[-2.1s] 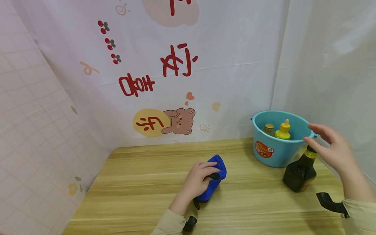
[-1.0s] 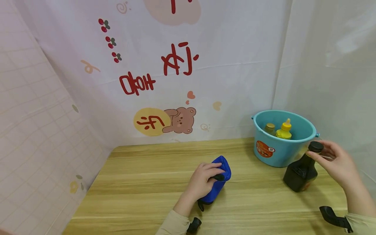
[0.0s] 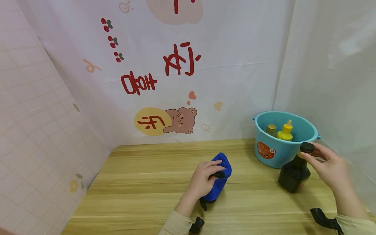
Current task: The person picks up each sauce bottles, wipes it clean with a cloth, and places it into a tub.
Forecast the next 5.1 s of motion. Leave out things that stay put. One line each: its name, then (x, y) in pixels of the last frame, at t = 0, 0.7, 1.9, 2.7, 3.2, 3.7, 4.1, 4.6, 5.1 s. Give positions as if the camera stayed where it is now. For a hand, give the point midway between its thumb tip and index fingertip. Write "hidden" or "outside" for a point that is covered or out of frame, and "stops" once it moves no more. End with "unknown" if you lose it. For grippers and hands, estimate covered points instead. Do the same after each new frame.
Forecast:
dark sauce bottle with black cap: (295, 172) (252, 167) (216, 166) (210, 165) stops
blue cloth with black trim: (218, 180) (212, 171) (195, 165) (191, 164) (190, 159) (189, 157) (189, 155) (194, 159) (194, 164)
left hand: (222, 173) (214, 164) (197, 158) (193, 155) (192, 150) (193, 149) (193, 147) (200, 151) (201, 158)
right hand: (305, 151) (257, 147) (216, 146) (209, 145) stops

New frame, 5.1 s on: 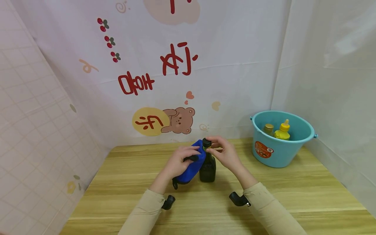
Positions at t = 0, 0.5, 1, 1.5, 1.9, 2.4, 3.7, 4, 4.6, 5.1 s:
blue cloth with black trim: (192, 164) (190, 170) (187, 174) (186, 177) (187, 180) (187, 180) (193, 159) (193, 161) (193, 164) (192, 168)
left hand: (198, 157) (196, 165) (193, 169) (192, 173) (192, 176) (192, 177) (197, 152) (198, 154) (198, 158) (197, 162)

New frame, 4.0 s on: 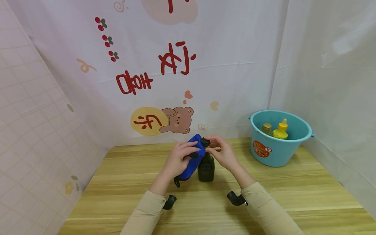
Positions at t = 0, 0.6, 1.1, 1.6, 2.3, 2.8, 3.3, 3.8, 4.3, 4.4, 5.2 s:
blue cloth with black trim: (192, 160) (192, 164) (190, 168) (188, 170) (185, 174) (184, 176) (185, 179) (185, 179) (184, 179) (184, 179) (181, 176)
left hand: (196, 153) (196, 158) (195, 161) (194, 164) (191, 169) (191, 172) (190, 175) (192, 176) (192, 177) (191, 176) (187, 171)

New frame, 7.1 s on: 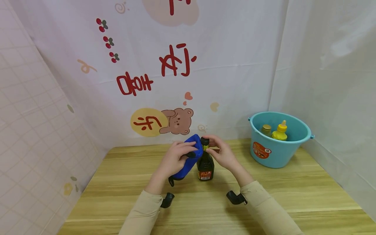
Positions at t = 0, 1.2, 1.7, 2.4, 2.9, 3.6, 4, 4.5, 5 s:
blue cloth with black trim: (189, 159) (189, 165) (187, 170) (184, 177) (185, 178) (183, 160) (187, 155) (191, 158) (192, 162)
left hand: (193, 152) (195, 160) (192, 166) (190, 172) (190, 174) (188, 154) (191, 149) (195, 151) (196, 155)

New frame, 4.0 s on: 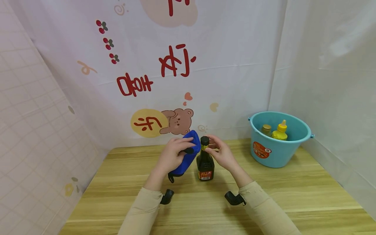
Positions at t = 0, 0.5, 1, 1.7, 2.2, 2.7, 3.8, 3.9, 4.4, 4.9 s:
blue cloth with black trim: (187, 155) (191, 159) (192, 162) (190, 168) (188, 171) (187, 173) (186, 179) stops
left hand: (191, 149) (195, 152) (196, 156) (195, 162) (193, 166) (192, 169) (191, 175) (191, 176) (193, 177) (190, 176)

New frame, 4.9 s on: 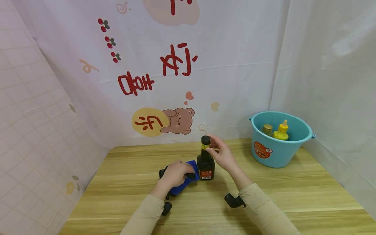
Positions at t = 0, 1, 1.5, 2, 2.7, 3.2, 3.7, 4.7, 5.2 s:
blue cloth with black trim: (185, 179) (185, 169) (183, 169) (182, 166) (186, 156) (190, 160) (190, 166) (187, 172) (185, 176)
left hand: (191, 175) (189, 162) (186, 162) (184, 160) (190, 149) (195, 154) (195, 161) (192, 167) (190, 170)

